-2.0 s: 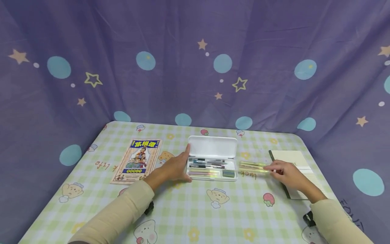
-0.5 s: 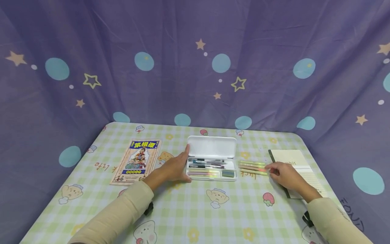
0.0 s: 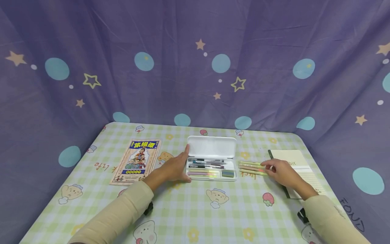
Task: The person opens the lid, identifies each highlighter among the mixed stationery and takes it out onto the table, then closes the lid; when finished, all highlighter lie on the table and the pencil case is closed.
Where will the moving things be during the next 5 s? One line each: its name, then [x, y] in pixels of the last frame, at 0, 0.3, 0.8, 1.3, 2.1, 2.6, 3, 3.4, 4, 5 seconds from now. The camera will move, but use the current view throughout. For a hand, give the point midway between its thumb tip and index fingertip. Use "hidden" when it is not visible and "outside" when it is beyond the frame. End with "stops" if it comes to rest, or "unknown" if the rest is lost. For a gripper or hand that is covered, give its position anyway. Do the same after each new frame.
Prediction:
yellow highlighter: [204, 173] [204, 173] [204, 173] [204, 173] [204, 173] [203, 172] [203, 172] [203, 171] [209, 170] [239, 162]
right hand: [258, 168] [249, 166] [234, 166] [222, 169] [211, 176] [211, 176] [211, 176] [211, 176] [217, 170] [245, 163]

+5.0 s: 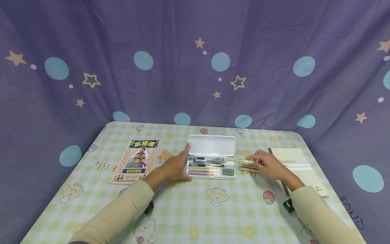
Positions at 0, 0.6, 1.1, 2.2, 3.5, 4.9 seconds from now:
yellow highlighter: [239, 161] [254, 159] stops
right hand: [245, 161] [258, 160] [258, 159] [254, 160] [218, 168] [207, 176]

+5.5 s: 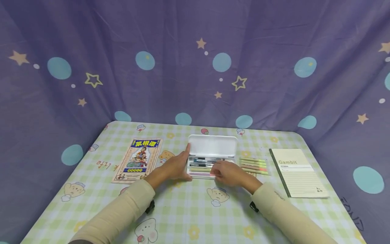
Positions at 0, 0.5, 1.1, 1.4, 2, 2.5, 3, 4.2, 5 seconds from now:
pink highlighter: [204, 174] [204, 174] [204, 174] [205, 174] [212, 171] [222, 166] [238, 161] [252, 157] [252, 157]
right hand: [209, 176] [209, 176] [210, 175] [211, 174] [217, 171] [228, 167] [241, 163] [256, 157] [255, 157]

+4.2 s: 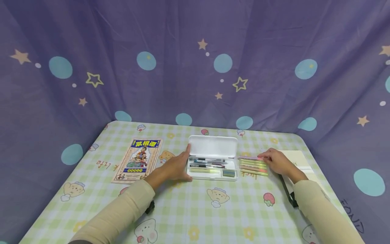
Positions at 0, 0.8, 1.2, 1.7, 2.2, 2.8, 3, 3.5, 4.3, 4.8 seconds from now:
right hand: [256, 158] [256, 158] [256, 158] [249, 160] [234, 162] [218, 168] [214, 170] [211, 172] stops

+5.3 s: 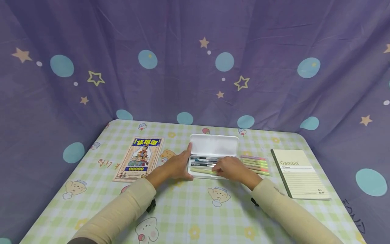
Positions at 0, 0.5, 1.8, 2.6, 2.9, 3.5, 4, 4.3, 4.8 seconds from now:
yellow highlighter: [205, 171] [206, 173] [223, 164] [246, 157] [252, 155] [254, 155] [254, 154] [253, 154] [248, 154]
right hand: [212, 175] [210, 173] [230, 165] [250, 159] [256, 157] [258, 156] [256, 155] [256, 154] [251, 149]

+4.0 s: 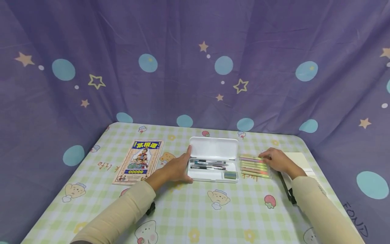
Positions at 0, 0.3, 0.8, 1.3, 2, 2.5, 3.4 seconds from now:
white pencil case: [213, 160] [213, 160] [213, 160] [213, 160] [213, 160] [213, 161] [214, 168]
right hand: [256, 158] [256, 156] [251, 152] [236, 145] [232, 142] [234, 145] [233, 165]

